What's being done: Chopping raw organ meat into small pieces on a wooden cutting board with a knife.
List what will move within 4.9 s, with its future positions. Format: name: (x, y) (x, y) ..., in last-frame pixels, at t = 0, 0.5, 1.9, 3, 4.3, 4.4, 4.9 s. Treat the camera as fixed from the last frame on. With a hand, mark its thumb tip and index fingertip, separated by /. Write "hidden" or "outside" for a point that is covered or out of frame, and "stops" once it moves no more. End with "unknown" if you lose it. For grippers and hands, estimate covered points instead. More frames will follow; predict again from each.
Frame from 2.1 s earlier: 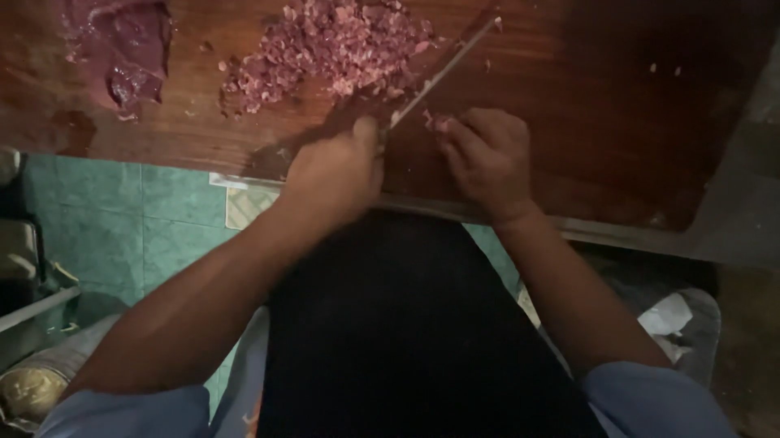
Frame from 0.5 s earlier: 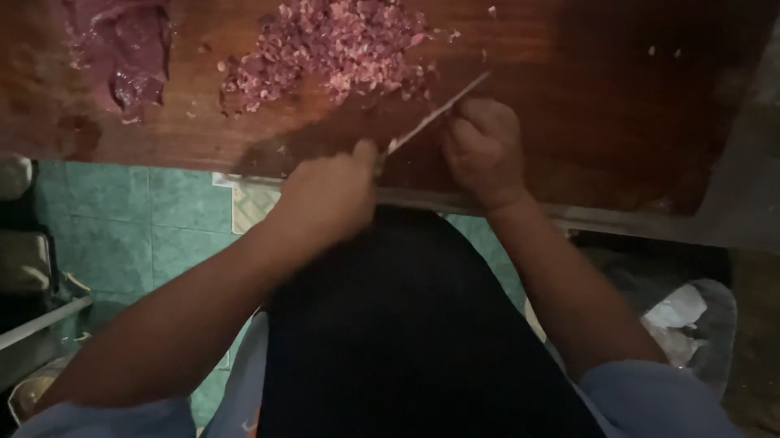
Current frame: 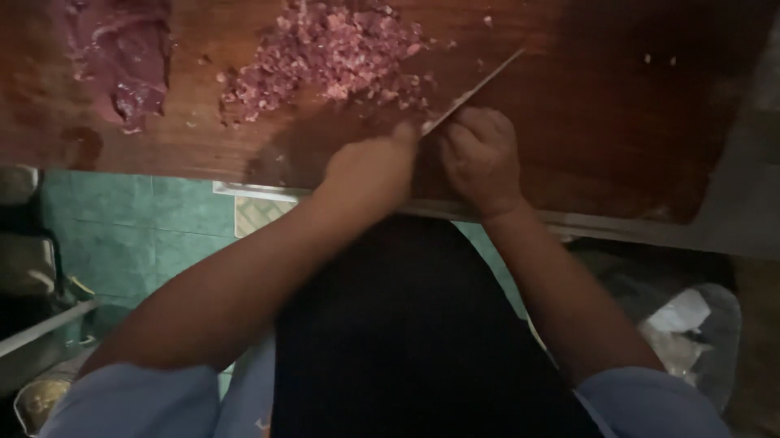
kitchen knife: (461, 101) (456, 97) (416, 85) (419, 89) (420, 139) (425, 137) (437, 106)
small clump of raw meat: hidden hidden (437, 131) (447, 129) (450, 141) stops
left hand: (400, 158)/(399, 152) (400, 146)/(388, 140) (361, 150)/(353, 138) (365, 165)/(351, 151) (359, 189)/(356, 177) (361, 187)/(358, 178) (383, 155)/(375, 146)
right hand: (440, 129)/(447, 131) (435, 134)/(441, 132) (438, 117)/(443, 115) (451, 92)/(464, 92) (447, 135)/(451, 129) stops

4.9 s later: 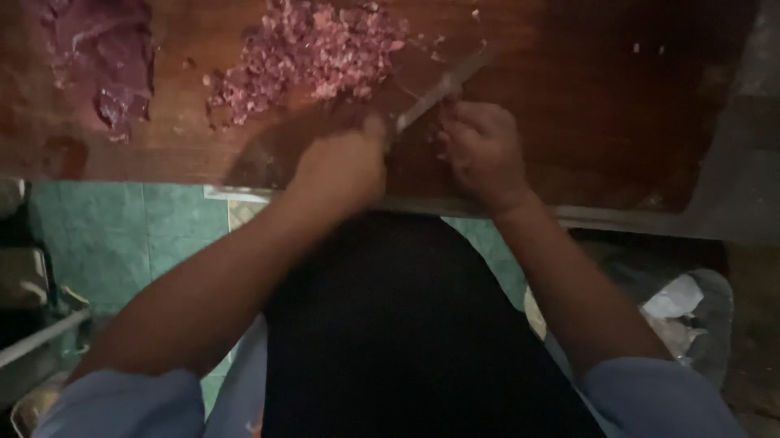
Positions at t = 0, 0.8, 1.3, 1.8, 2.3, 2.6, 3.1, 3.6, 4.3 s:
kitchen knife: (429, 100) (363, 73) (400, 91) (431, 47) (399, 61) (373, 45) (452, 18) (421, 62) (448, 41)
left hand: (377, 152)/(368, 144) (326, 148)/(311, 139) (349, 161)/(348, 155) (385, 127)/(380, 104) (365, 125)/(360, 121) (345, 115)/(334, 96) (422, 83)/(410, 32) (370, 155)/(372, 129) (400, 131)/(399, 112)
right hand: (438, 135)/(444, 128) (426, 68)/(413, 48) (422, 76)/(422, 79) (444, 56)/(442, 55) (441, 46)/(447, 49) (436, 50)/(441, 60) (444, 46)/(451, 54) (448, 54)/(452, 61) (460, 64)/(470, 75)

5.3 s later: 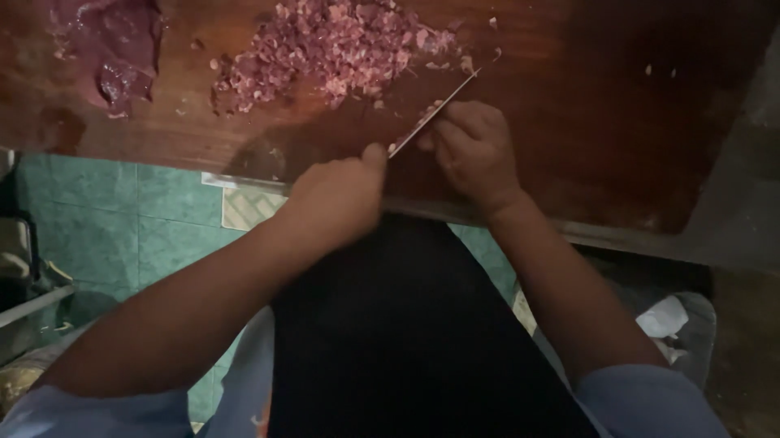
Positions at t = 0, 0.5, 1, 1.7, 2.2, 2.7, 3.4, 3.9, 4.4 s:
kitchen knife: (425, 120) (417, 82) (453, 85) (449, 93) (404, 79) (454, 114) (378, 68) (397, 70) (432, 55)
small clump of raw meat: (435, 131) (433, 130) (430, 127) (436, 134) (442, 139) (444, 133) (455, 141) stops
left hand: (370, 181)/(368, 174) (369, 154)/(358, 141) (402, 146)/(401, 127) (401, 155)/(399, 150) (359, 152)/(349, 127) (399, 170)/(395, 163) (339, 145)/(325, 134) (351, 143)/(341, 137) (355, 143)/(366, 116)
right hand: (429, 127)/(429, 120) (425, 138)/(431, 125) (420, 126)/(429, 134) (427, 115)/(436, 119) (451, 115)/(449, 115) (432, 132)/(441, 133) (459, 56)/(453, 25) (441, 68)/(445, 64) (436, 57)/(441, 61)

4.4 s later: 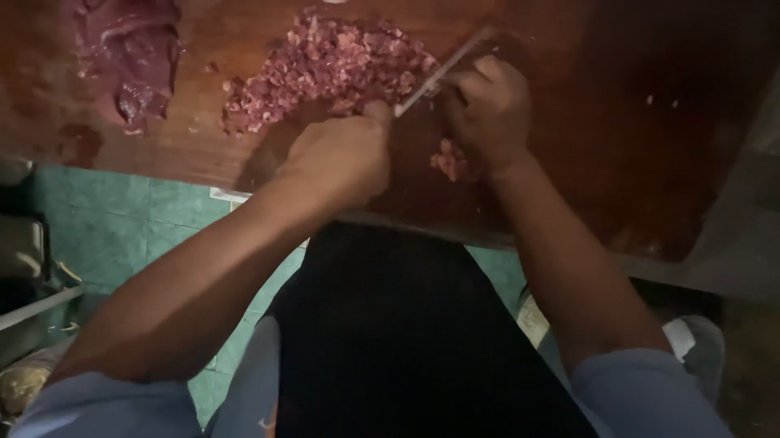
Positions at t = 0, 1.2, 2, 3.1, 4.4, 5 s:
kitchen knife: (435, 79) (456, 69) (404, 96) (414, 129) (448, 121) (435, 147)
small clump of raw meat: (455, 161) (455, 161) (428, 143) (446, 150) (441, 138) (449, 144)
left hand: (358, 162)/(370, 135) (407, 138)/(403, 100) (346, 164)/(355, 148) (366, 196)/(353, 183) (391, 177)/(389, 172) (377, 202)/(372, 195)
right hand: (440, 80)/(444, 83) (467, 44)/(467, 21) (426, 110)/(423, 99) (433, 152)/(443, 147) (446, 136)/(447, 134) (452, 137)/(458, 137)

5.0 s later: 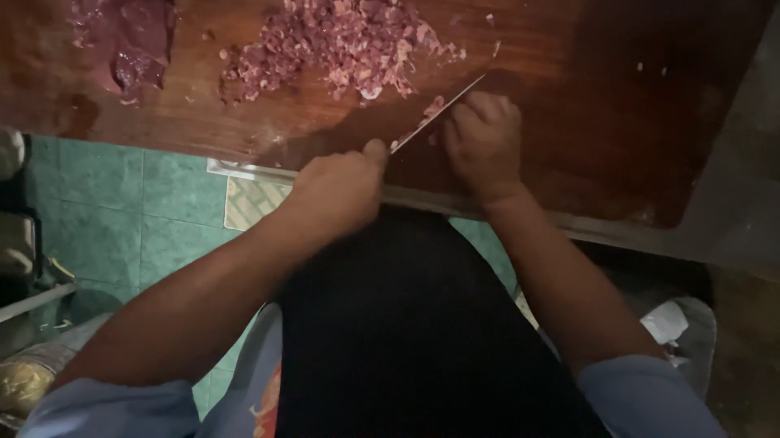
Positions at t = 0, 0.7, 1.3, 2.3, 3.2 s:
kitchen knife: (428, 122) (420, 80) (413, 109) (333, 78) (361, 94)
small clump of raw meat: (441, 119) (451, 120) (440, 108) (468, 135) (468, 135)
left hand: (371, 177)/(367, 171) (372, 156)/(356, 146) (371, 173)/(359, 166) (335, 141)/(308, 128) (320, 167)/(307, 160)
right hand: (444, 113)/(450, 112) (442, 135)/(450, 119) (436, 107)/(441, 102) (380, 118)/(378, 109) (383, 113)/(376, 110)

